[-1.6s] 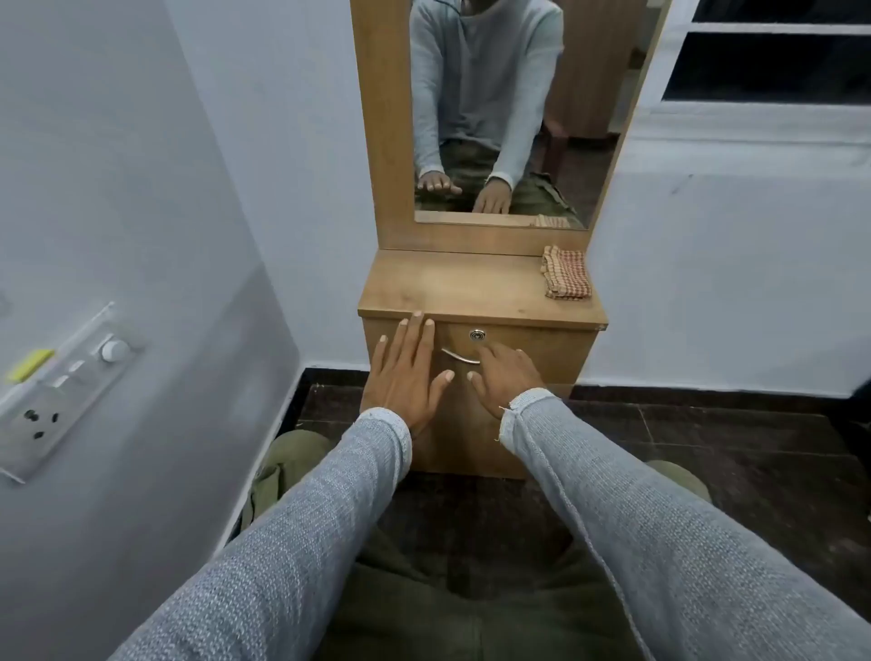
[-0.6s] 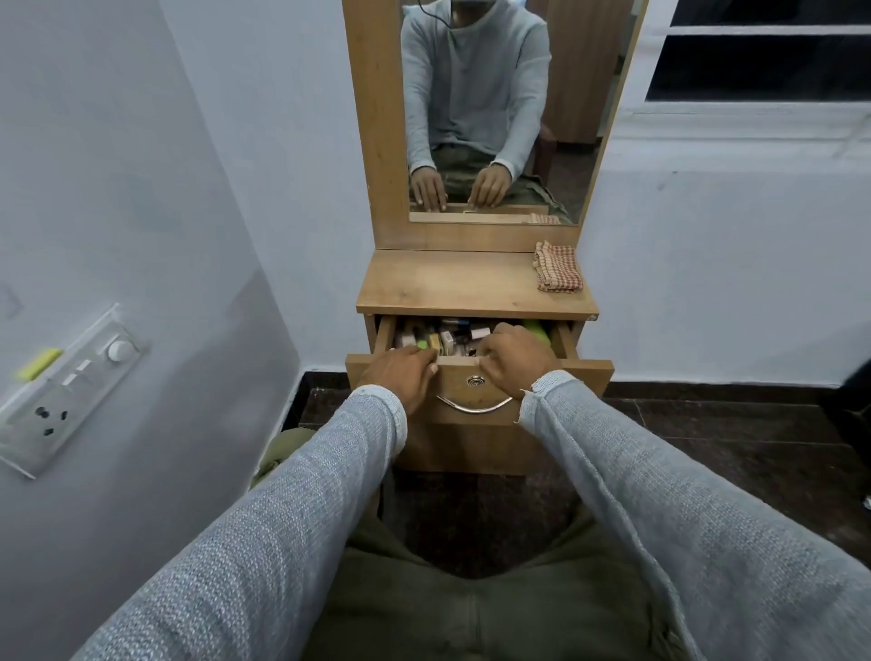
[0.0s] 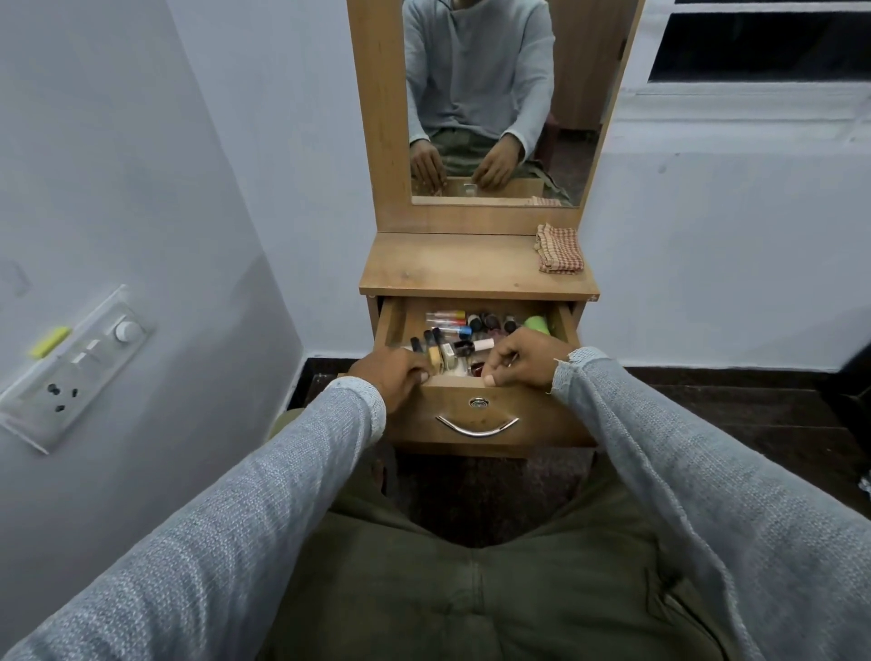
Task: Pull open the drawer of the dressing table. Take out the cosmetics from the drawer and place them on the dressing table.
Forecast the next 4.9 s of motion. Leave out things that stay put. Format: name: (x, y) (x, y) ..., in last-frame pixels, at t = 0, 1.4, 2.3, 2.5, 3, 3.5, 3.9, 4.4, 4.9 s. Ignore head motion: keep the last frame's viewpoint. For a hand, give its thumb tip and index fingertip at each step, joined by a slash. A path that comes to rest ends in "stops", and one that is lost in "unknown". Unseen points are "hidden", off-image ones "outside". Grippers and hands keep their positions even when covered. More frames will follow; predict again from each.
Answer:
wooden drawer with metal handle: (479, 409) (482, 455) stops
green nail polish bottle: (418, 352) (418, 352) (418, 352) (418, 352) (419, 364) (425, 243) (430, 238) (430, 246) (435, 227)
beige nail polish bottle with black cap: (446, 350) (446, 350) (446, 350) (446, 350) (452, 365) (459, 244) (456, 239) (453, 243) (448, 227)
left hand: (420, 370)/(431, 372) (412, 361)/(409, 368) (409, 363)/(399, 359) (406, 365)/(397, 357) (415, 364)/(416, 363) (423, 235)/(419, 233) (433, 231)/(431, 228) (433, 271)/(423, 251) (439, 246)/(433, 247)
right hand: (485, 380)/(485, 377) (467, 362)/(473, 370) (442, 359)/(443, 369) (443, 359)/(442, 367) (450, 357)/(448, 361) (473, 235)/(471, 234) (461, 233)/(462, 230) (452, 264)/(460, 238) (447, 247)/(454, 244)

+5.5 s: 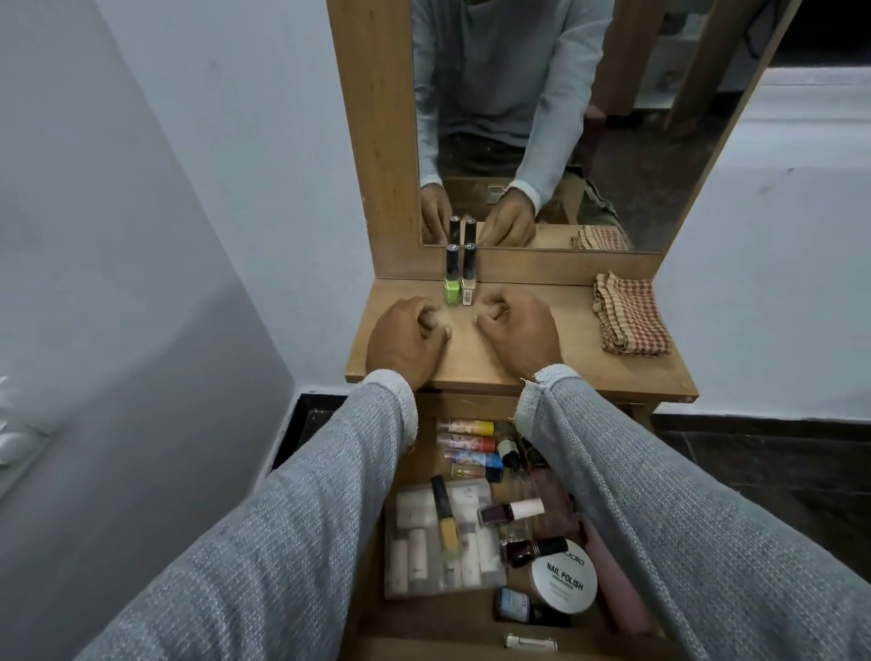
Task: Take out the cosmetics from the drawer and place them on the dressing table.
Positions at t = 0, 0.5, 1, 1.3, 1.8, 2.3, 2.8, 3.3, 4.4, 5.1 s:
yellow nail polish bottle: (445, 518) (445, 518) (445, 498) (445, 489) (448, 316) (453, 313) (458, 303) (479, 287) (478, 278) (478, 278)
maroon nail polish bottle with white cap: (510, 512) (510, 512) (509, 514) (504, 513) (528, 379) (519, 329) (507, 314) (501, 277) (496, 270) (496, 270)
left hand: (447, 327)/(439, 308) (456, 465)/(430, 469) (458, 492)/(437, 499) (457, 467)/(443, 490) (457, 300)/(448, 299) (467, 300)/(452, 297) (462, 326)/(447, 314) (480, 308)/(467, 316) (475, 386)/(478, 377) (499, 456)/(517, 428)
right hand: (479, 315)/(482, 302) (509, 396)/(505, 392) (521, 516)/(514, 501) (515, 518)/(517, 510) (531, 375)/(533, 369) (517, 320)/(519, 318) (503, 332)/(508, 316) (498, 296)/(500, 295) (538, 355)/(527, 344) (524, 461)/(522, 425)

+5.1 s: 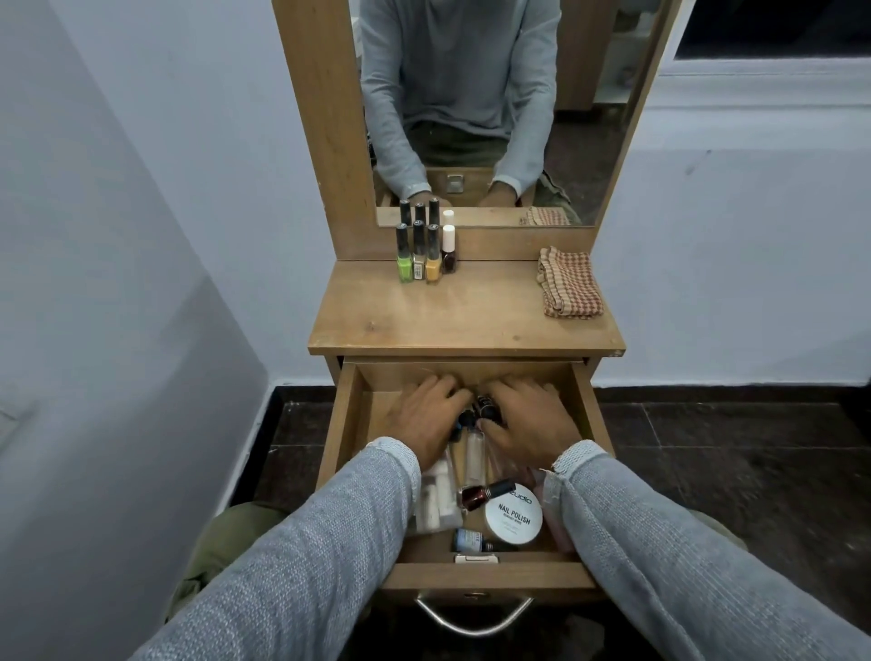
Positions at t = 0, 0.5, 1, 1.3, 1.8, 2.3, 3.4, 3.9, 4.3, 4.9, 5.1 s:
silver nail polish bottle with cream-labelled cap: (467, 413) (470, 391) (461, 309) (463, 291) (466, 296) (460, 263) (456, 259) stops
gold nail polish bottle with dark cap: (487, 408) (503, 389) (508, 312) (497, 296) (486, 294) (475, 265) (474, 257) (469, 255) stops
left hand: (457, 416)/(472, 390) (467, 391)/(467, 374) (464, 310)/(457, 293) (467, 291)/(459, 278) (465, 308)/(459, 294) (462, 284)/(455, 287) (456, 278)/(452, 275) (458, 282)/(454, 282) (460, 285)/(455, 279) (458, 310)/(457, 291) (455, 348)/(458, 324)
right hand: (479, 419)/(478, 388) (494, 391)/(496, 381) (509, 312)/(512, 299) (493, 293)/(497, 285) (479, 312)/(488, 273) (470, 284)/(471, 281) (465, 274)/(466, 277) (467, 273)/(468, 270) (473, 265)/(467, 266) (481, 298)/(481, 274) (491, 317)/(487, 307)

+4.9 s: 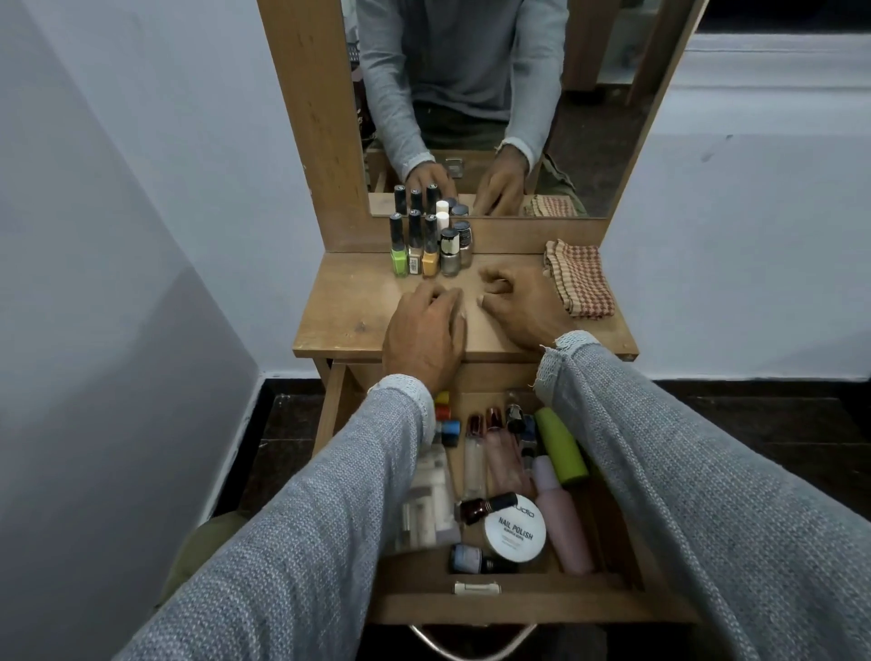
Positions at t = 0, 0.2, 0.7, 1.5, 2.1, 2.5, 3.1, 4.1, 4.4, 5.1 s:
glitter nail polish bottle with patterned cap: (514, 413) (514, 413) (514, 416) (497, 408) (431, 281) (412, 268) stops
dark red nail polish bottle with black cap: (486, 507) (486, 507) (486, 507) (486, 507) (486, 507) (486, 507) (486, 507) (453, 446) (435, 438) (427, 440)
small blue patterned bottle: (528, 438) (528, 438) (528, 438) (528, 438) (528, 438) (528, 438) (528, 438) (528, 438) (528, 438) (508, 402)
left hand: (457, 310)/(455, 288) (453, 351)/(457, 324) (443, 400)/(456, 346) (477, 429)/(473, 395) (444, 290)/(426, 286) (427, 277)/(407, 270) (410, 336)/(395, 310) (463, 463)/(459, 455) (443, 451)/(444, 447) (434, 447)/(439, 425)
right hand: (482, 295)/(482, 269) (492, 317)/(488, 305) (539, 429)/(508, 402) (494, 408)/(498, 394) (514, 342)/(511, 341) (499, 327)/(496, 326) (510, 397)/(506, 384) (474, 441)/(470, 427) (536, 452)/(512, 434) (528, 448)/(510, 430)

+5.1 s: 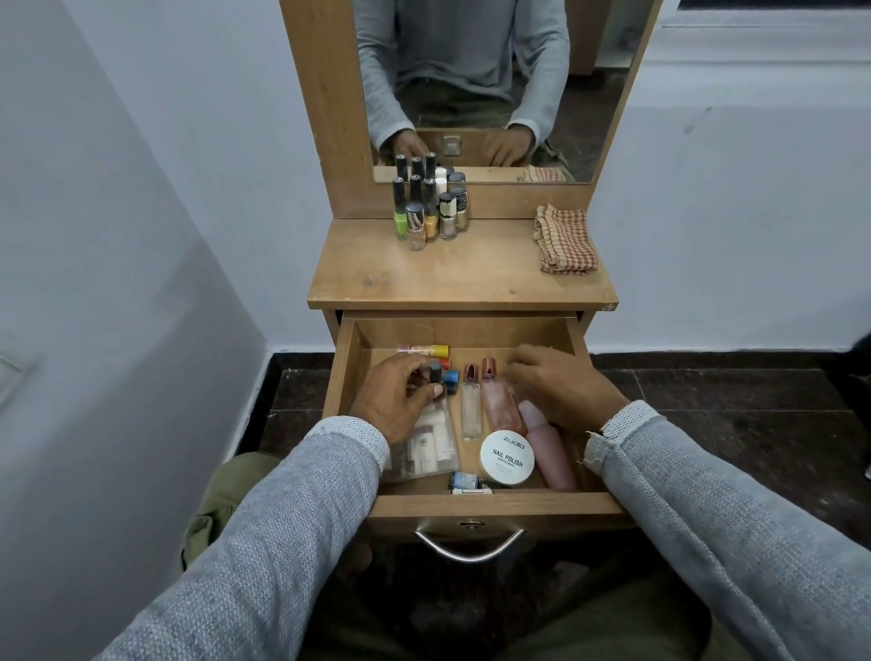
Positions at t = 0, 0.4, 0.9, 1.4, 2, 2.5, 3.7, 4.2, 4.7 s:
dark red nail polish bottle with black cap: (429, 382) (421, 316) (394, 237) (395, 240) (399, 234) stops
small blue patterned bottle: (501, 347) (488, 321) (464, 240) (453, 237) (446, 225) stops
left hand: (435, 387)/(440, 369) (426, 322)/(420, 312) (402, 236)/(394, 232) (405, 256)/(391, 241) (402, 248)/(388, 236) (403, 248)/(387, 236) (471, 427)/(463, 344) unknown
right hand: (519, 387)/(503, 373) (498, 298)/(497, 285) (468, 207)/(470, 205) (449, 226)/(454, 202) (441, 249)/(448, 244) (445, 241)/(449, 244) (506, 410)/(487, 349) (514, 432)/(465, 362) (514, 432)/(471, 362)

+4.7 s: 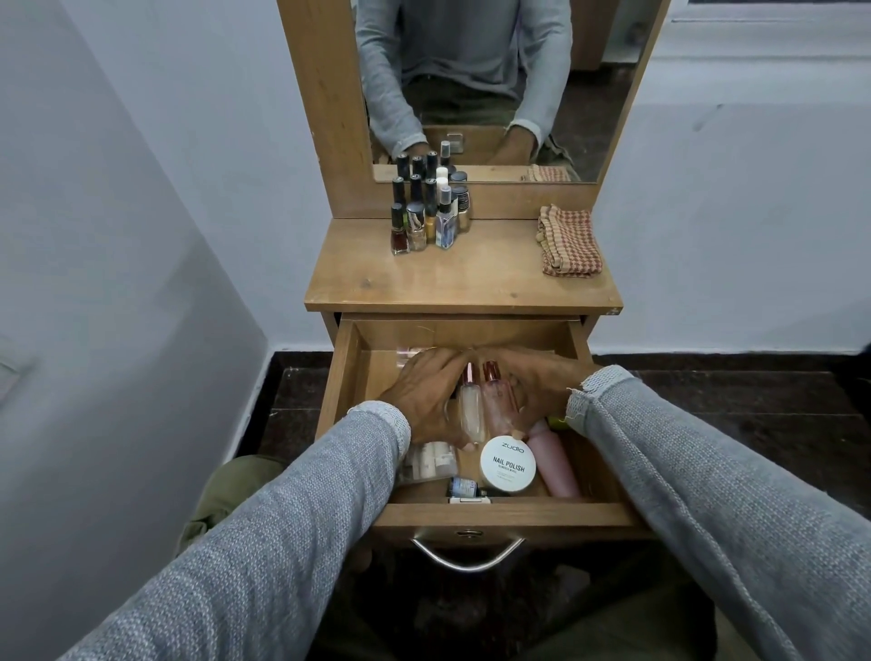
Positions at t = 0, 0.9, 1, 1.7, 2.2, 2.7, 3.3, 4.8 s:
clear perfume bottle with pink cap: (471, 403) (479, 404) (478, 404) (462, 347) (414, 238) (415, 244) (415, 240) (438, 233)
pink perfume bottle: (497, 399) (504, 398) (505, 398) (517, 353) (523, 339) (522, 292) (514, 236) (490, 211)
left hand: (473, 450)/(473, 352) (473, 444)/(490, 351) (472, 436)/(488, 352) (461, 345)/(461, 290) (416, 240)/(410, 183) (414, 250)/(412, 189) (429, 275)/(398, 223) (447, 263)/(427, 251)
right hand: (515, 438)/(472, 366) (505, 421)/(490, 356) (505, 419)/(491, 358) (518, 356)/(517, 301) (524, 341)/(529, 283) (528, 293)/(534, 235) (516, 235)/(522, 175) (496, 233)/(498, 223)

